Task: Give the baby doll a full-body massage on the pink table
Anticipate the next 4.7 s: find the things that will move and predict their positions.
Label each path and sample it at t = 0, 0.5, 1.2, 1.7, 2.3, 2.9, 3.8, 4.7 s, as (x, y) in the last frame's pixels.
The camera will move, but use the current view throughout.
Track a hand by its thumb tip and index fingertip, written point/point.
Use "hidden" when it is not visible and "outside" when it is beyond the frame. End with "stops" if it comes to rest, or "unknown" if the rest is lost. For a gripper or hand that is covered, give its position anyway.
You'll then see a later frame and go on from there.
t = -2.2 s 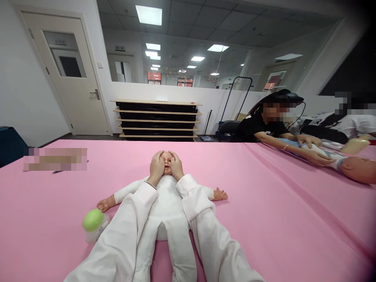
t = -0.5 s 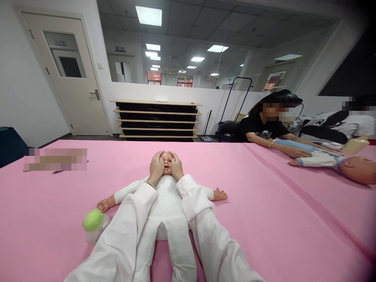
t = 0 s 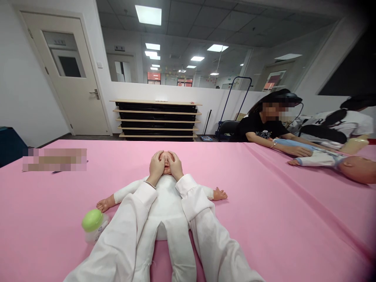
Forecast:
left hand: (163, 156)/(164, 151) (165, 157)/(165, 151) (165, 157)/(165, 151) (160, 157)/(164, 151) (161, 156)/(164, 151) (165, 156)/(165, 151) (164, 161)/(159, 152) (164, 165)/(158, 155)
right hand: (170, 157)/(167, 152) (168, 157)/(167, 152) (168, 157)/(167, 152) (172, 158)/(168, 152) (171, 156)/(168, 152) (168, 156)/(168, 152) (168, 159)/(171, 152) (168, 165)/(172, 155)

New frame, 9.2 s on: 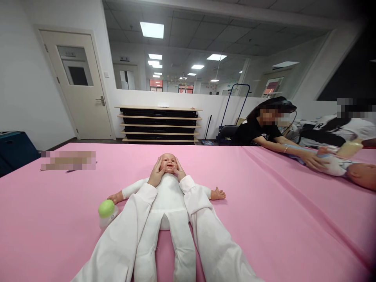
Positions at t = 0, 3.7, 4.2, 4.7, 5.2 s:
small bottle with green cap: (108, 215) hidden (111, 210) (136, 215) (119, 212)
left hand: (166, 167)/(162, 157) (121, 211)/(122, 196) (118, 207)/(101, 195) (133, 216)/(146, 208) (127, 212)/(116, 195)
right hand: (171, 166)/(176, 157) (187, 206)/(185, 195) (151, 194)/(133, 200) (157, 196)/(130, 204) (154, 198)/(133, 203)

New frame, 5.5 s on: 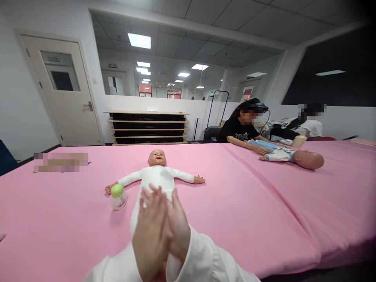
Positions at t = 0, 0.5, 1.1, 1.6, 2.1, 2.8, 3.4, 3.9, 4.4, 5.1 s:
left hand: (172, 224)/(168, 190) (189, 231)/(182, 196) (167, 178)/(170, 171) (148, 175)/(148, 172) (161, 183)/(165, 175) (155, 176)/(155, 177) (158, 172)/(161, 167) (157, 173)/(160, 170) (154, 171)/(153, 166) (152, 171)/(150, 166)
right hand: (170, 191)/(147, 183) (188, 207)/(167, 189) (163, 177)/(159, 175) (171, 178)/(170, 173) (164, 185)/(160, 177) (165, 184)/(159, 179) (162, 176)/(159, 169) (163, 178)/(158, 174) (163, 176)/(165, 168) (165, 174)/(168, 168)

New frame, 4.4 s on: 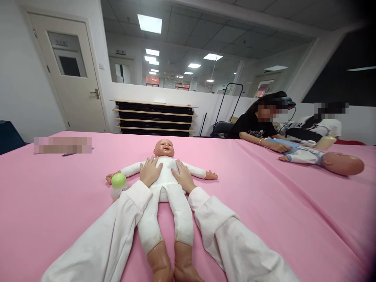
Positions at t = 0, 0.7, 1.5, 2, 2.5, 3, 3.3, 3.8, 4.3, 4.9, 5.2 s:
left hand: (161, 163)/(160, 158) (159, 163)/(157, 158) (142, 164)/(138, 161) (150, 164)/(149, 161) (141, 159)/(141, 153) (162, 168)/(164, 162) (154, 166)/(158, 160) (153, 166)/(158, 160) (174, 178)/(182, 178) (161, 165)/(160, 158) (160, 164)/(160, 159)
right hand: (172, 169)/(174, 161) (173, 168)/(177, 161) (186, 167)/(190, 163) (180, 168)/(178, 162) (191, 162)/(190, 157) (172, 173)/(167, 165) (178, 168)/(173, 162) (169, 179)/(164, 168) (177, 170)/(175, 161) (174, 169)/(171, 162) (166, 178)/(160, 173)

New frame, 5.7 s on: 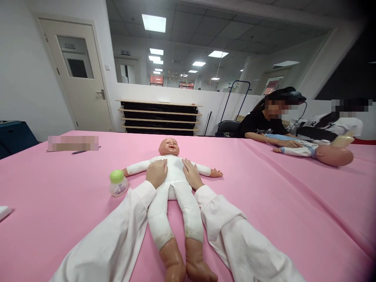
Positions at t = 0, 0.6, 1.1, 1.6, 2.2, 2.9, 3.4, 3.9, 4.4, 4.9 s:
left hand: (167, 165)/(169, 161) (177, 169)/(181, 165) (162, 163)/(163, 158) (162, 163)/(164, 158) (184, 173)/(187, 170) (160, 163)/(159, 156) (160, 163)/(159, 156) (160, 163)/(159, 157) (160, 163)/(160, 157) (156, 164)/(156, 158)
right hand: (183, 167)/(181, 159) (183, 168)/(183, 160) (171, 176)/(164, 173) (178, 168)/(174, 160) (182, 170)/(180, 161) (164, 179)/(157, 171) (181, 167)/(180, 159) (184, 166)/(182, 160) (202, 164)/(204, 165) (192, 169)/(190, 162)

